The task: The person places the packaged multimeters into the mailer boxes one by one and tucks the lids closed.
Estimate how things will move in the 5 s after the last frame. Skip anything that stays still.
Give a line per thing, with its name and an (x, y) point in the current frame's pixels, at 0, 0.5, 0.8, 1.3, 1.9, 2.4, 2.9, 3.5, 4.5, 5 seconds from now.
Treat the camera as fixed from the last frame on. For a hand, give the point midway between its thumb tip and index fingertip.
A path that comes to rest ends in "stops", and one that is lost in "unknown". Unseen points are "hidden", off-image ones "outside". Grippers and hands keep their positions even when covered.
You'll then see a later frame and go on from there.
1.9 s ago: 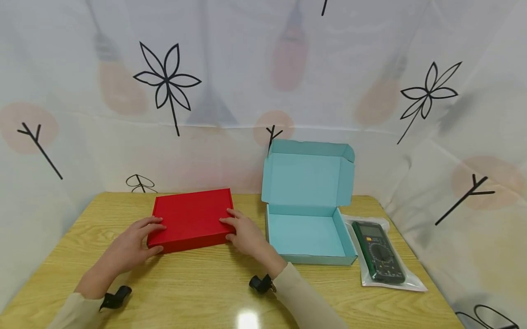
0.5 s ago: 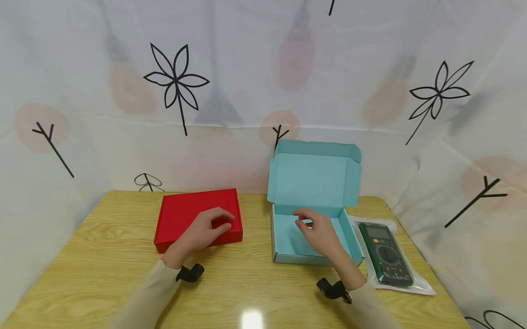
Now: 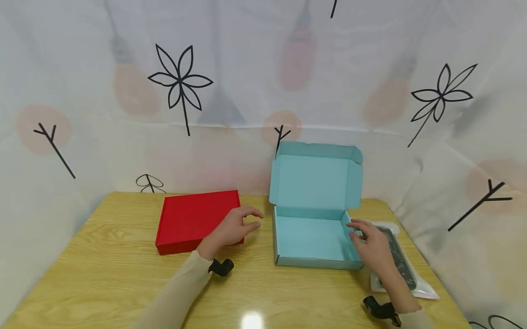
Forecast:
green multimeter in plastic bag: (393, 255) (386, 257) (387, 256) (385, 256) (385, 255) (384, 254) (388, 253) (392, 251) (397, 242) (388, 230)
left hand: (269, 223) (285, 225) stops
right hand: (357, 229) (394, 243) (392, 246) (390, 246) (387, 248) (387, 247) (392, 244) (398, 241) (405, 232) (397, 224)

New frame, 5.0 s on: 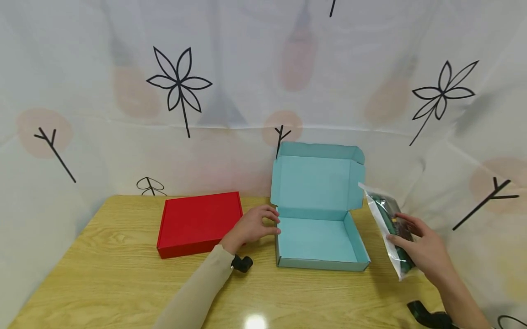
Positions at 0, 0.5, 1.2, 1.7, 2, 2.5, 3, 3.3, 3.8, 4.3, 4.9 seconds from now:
green multimeter in plastic bag: (391, 230) (377, 217) (350, 205) (331, 208) (324, 214) (324, 222) (320, 229) (320, 234) (318, 239) stops
right hand: (400, 224) (386, 217) (357, 209) (338, 213) (332, 220) (333, 230) (329, 237) (327, 240) (325, 245) stops

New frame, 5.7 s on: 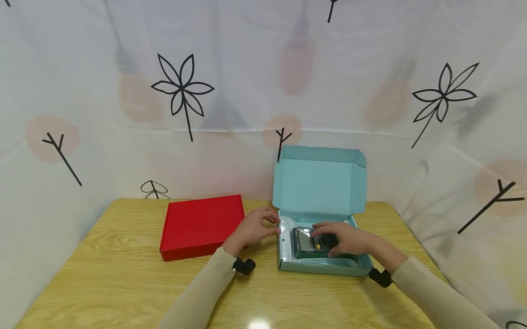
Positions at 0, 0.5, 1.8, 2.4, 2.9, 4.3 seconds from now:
left hand: (289, 228) (282, 216) (284, 212) (287, 214) (288, 217) (287, 225)
right hand: (327, 248) (342, 229) (366, 217) (366, 219) (366, 221) (372, 222)

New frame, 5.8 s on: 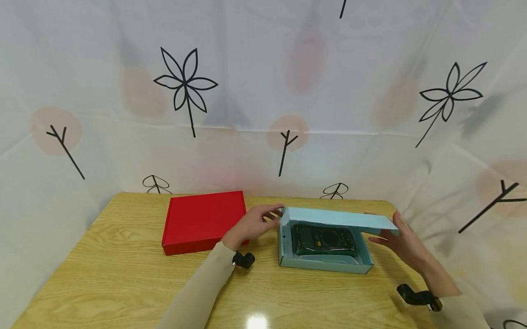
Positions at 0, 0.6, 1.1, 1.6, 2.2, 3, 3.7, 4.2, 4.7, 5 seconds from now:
light blue mailer box: (327, 227) (326, 234) (324, 236) (324, 238) (324, 238) (321, 241) (321, 241) (322, 241) (322, 240) (320, 235)
left hand: (291, 215) (291, 214) (293, 220) (293, 227) (296, 232) (295, 240) (294, 242) (289, 250) (289, 252) (290, 247)
right hand: (388, 214) (378, 223) (373, 228) (371, 231) (370, 234) (363, 251) (363, 254) (364, 261) (364, 260) (362, 252)

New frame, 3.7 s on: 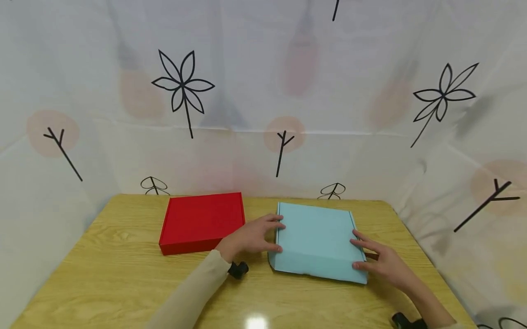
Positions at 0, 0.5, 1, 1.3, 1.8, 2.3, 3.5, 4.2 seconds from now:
left hand: (292, 241) (286, 250) (286, 251) (287, 246) (288, 245) (289, 246) stops

